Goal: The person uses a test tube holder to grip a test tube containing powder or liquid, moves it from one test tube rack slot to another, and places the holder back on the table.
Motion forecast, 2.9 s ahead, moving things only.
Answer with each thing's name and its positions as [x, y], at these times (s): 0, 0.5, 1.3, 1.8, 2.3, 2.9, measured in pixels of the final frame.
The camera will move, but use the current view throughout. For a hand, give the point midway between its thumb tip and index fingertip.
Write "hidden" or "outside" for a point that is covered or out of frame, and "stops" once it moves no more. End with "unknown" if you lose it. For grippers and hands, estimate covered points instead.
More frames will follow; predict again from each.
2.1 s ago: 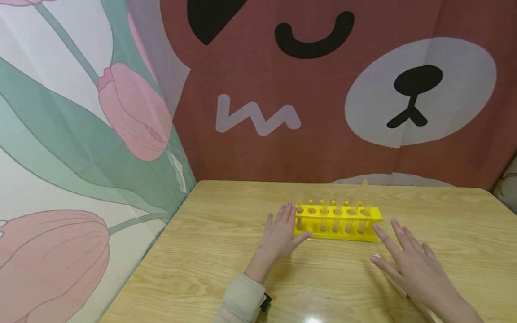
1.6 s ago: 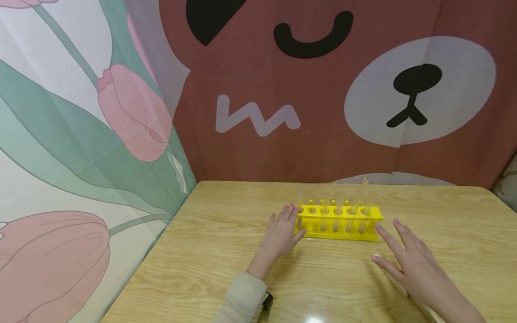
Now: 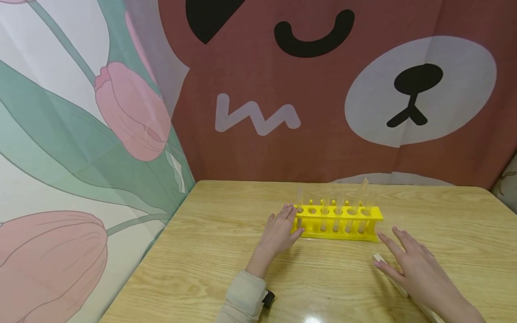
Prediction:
right hand: [378, 250] [385, 257] [389, 264] [392, 271] [395, 276] [399, 284]

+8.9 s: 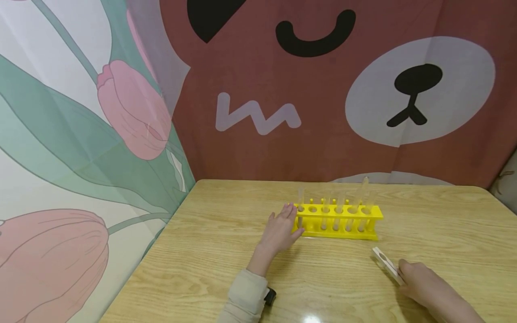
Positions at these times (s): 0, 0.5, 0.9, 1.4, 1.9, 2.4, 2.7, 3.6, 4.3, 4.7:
wooden test tube holder: [398, 278] [397, 276] [396, 275] [394, 274] [394, 273] [391, 270] [391, 270] [388, 270] [386, 268] [384, 267]
right hand: [403, 284] [400, 281] [400, 280] [398, 280] [396, 279] [393, 276] [393, 276] [390, 276] [388, 274] [386, 273]

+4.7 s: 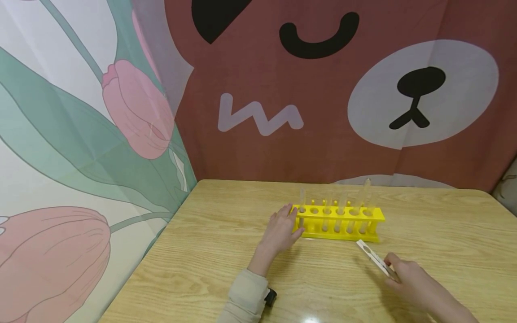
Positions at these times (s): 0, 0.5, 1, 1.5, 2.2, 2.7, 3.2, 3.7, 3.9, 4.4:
wooden test tube holder: [385, 269] [383, 266] [381, 264] [376, 261] [374, 259] [373, 256] [372, 254] [369, 252] stops
right hand: [387, 275] [384, 271] [381, 269] [375, 266] [372, 261] [371, 258] [370, 257] [366, 256] stops

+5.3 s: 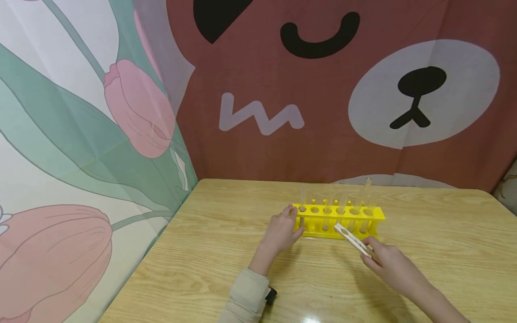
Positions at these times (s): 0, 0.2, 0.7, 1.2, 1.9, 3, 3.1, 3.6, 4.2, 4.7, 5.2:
wooden test tube holder: [366, 250] [365, 250] [364, 249] [362, 248] [359, 248] [354, 246] [354, 246] [354, 244] [352, 242] [349, 240] [348, 240]
right hand: [362, 253] [362, 253] [361, 252] [359, 251] [356, 250] [352, 248] [352, 248] [352, 246] [350, 243] stops

